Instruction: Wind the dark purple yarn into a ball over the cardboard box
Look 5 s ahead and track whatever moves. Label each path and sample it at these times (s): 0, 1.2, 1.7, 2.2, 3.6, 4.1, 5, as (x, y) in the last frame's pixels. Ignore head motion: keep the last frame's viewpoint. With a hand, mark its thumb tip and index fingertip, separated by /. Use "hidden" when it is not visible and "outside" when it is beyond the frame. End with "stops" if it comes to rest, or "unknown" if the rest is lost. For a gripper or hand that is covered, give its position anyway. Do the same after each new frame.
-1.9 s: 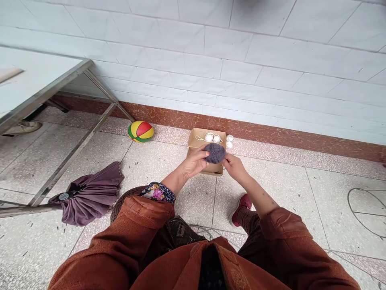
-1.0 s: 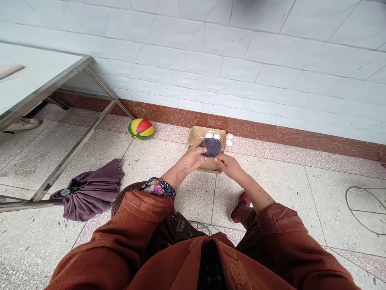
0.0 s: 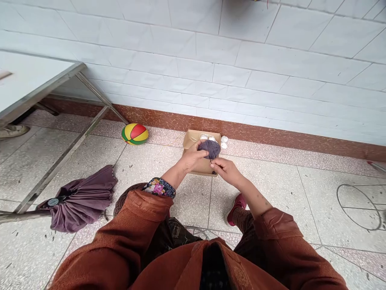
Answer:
dark purple yarn ball: (209, 150) (210, 171) (198, 161) (202, 181) (210, 171) (198, 156) (205, 164)
left hand: (209, 153)/(210, 142) (206, 174)/(215, 154) (193, 163)/(199, 154) (195, 182)/(205, 168) (205, 171)/(211, 161) (196, 155)/(201, 151) (199, 160)/(208, 155)
right hand: (211, 165)/(211, 169) (212, 159)/(213, 163) (199, 180)/(199, 181) (207, 167)/(208, 171) (207, 158)/(211, 159) (203, 169)/(204, 170) (211, 155)/(213, 159)

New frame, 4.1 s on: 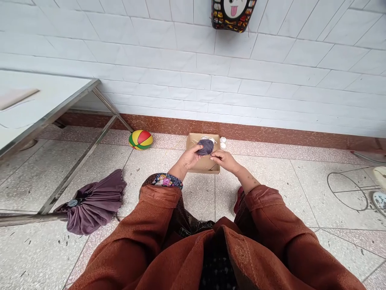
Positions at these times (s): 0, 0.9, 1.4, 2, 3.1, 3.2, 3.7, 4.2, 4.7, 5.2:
dark purple yarn ball: (204, 147) (211, 153) (205, 150) (212, 158) (214, 162) (213, 160) (195, 140) (193, 141) (204, 153) (215, 159)
left hand: (203, 146)/(206, 143) (206, 149)/(213, 146) (206, 149)/(207, 144) (207, 154)/(216, 148) (209, 158)/(218, 147) (206, 157)/(217, 147) (189, 140)/(195, 133) (192, 141)/(192, 135) (205, 154)/(204, 142) (211, 156)/(216, 144)
right hand: (209, 158)/(210, 160) (215, 148)/(217, 151) (213, 155)/(212, 157) (217, 148)/(216, 152) (222, 145)/(222, 145) (221, 148)/(220, 148) (215, 164)/(210, 165) (215, 160)/(210, 159) (222, 151)/(220, 155) (216, 152)/(216, 157)

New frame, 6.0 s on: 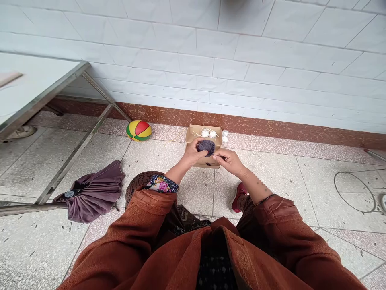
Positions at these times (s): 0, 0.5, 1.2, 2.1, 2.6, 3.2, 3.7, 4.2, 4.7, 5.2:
dark purple yarn ball: (206, 148) (218, 157) (208, 150) (204, 146) (210, 145) (214, 157) (203, 142) (212, 150) (206, 150) (208, 140)
left hand: (209, 152)/(206, 141) (214, 163)/(218, 145) (210, 157)/(210, 144) (209, 150)/(206, 140) (206, 146)/(212, 138) (213, 157)/(217, 144) (205, 144)/(204, 135) (208, 149)/(215, 141) (210, 152)/(206, 141) (204, 140)/(209, 135)
right hand: (212, 157)/(211, 160) (218, 144)/(220, 149) (215, 151)/(214, 154) (212, 153)/(212, 155) (213, 149)/(215, 154) (216, 143)/(218, 148) (208, 155)/(208, 157) (216, 145)/(215, 148) (212, 149)/(214, 152) (214, 145)/(214, 151)

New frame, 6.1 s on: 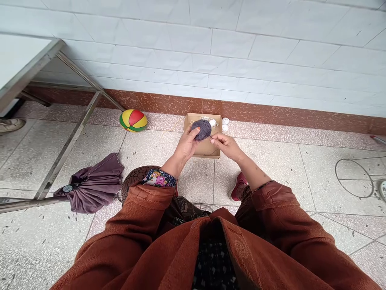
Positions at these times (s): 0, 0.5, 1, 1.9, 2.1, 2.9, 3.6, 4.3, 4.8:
dark purple yarn ball: (201, 130) (214, 148) (204, 139) (208, 144) (211, 144) hidden hidden (212, 126) (202, 112)
left hand: (200, 129)/(202, 124) (209, 144)/(216, 133) (207, 137)/(206, 133) (211, 145)/(209, 134) (207, 141)/(215, 132) unknown
right hand: (210, 140)/(211, 144) (214, 134)/(215, 138) (211, 139)/(212, 142) (211, 142)/(212, 144) (215, 134)/(217, 140) (216, 129)/(215, 134) (210, 134)/(209, 138) (214, 118)/(214, 124) (207, 121)/(208, 126)

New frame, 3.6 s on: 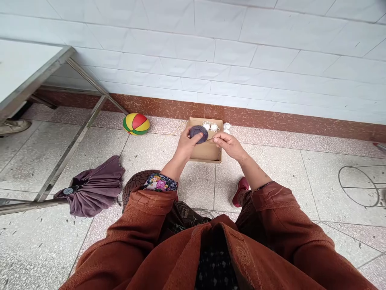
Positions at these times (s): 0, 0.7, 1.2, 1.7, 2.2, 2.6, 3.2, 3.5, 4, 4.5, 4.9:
dark purple yarn ball: hidden (216, 132) (205, 118) (214, 132) (206, 115) (205, 114) (200, 105) (199, 104) (202, 105) (202, 103) (204, 103)
right hand: (213, 139)/(211, 143) (217, 124)/(217, 129) (210, 127)/(211, 132) (216, 117)/(218, 123) (212, 123)/(213, 128) (213, 121)/(215, 127) (209, 111)/(211, 118) (208, 110)/(210, 117) (211, 111)/(213, 117) stops

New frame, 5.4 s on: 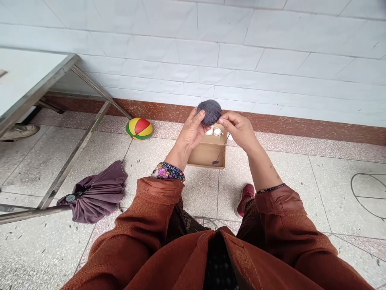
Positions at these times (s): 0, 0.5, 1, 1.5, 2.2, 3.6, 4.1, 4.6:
dark purple yarn ball: (209, 112) (214, 129) (217, 128) (216, 130) (215, 128) (222, 134) (222, 132) (219, 130)
left hand: (206, 110)/(208, 106) (218, 126)/(218, 121) (222, 131)/(221, 119) (221, 136)/(221, 121) (205, 117)/(222, 113) (217, 122)/(229, 119) (216, 119)/(232, 122) (211, 116)/(229, 120)
right hand: (217, 119)/(219, 125) (218, 123)/(222, 129) (217, 121)/(221, 126) (217, 122)/(221, 128) (221, 119)/(223, 124) (229, 118)/(227, 126) (225, 141)/(221, 147) unknown

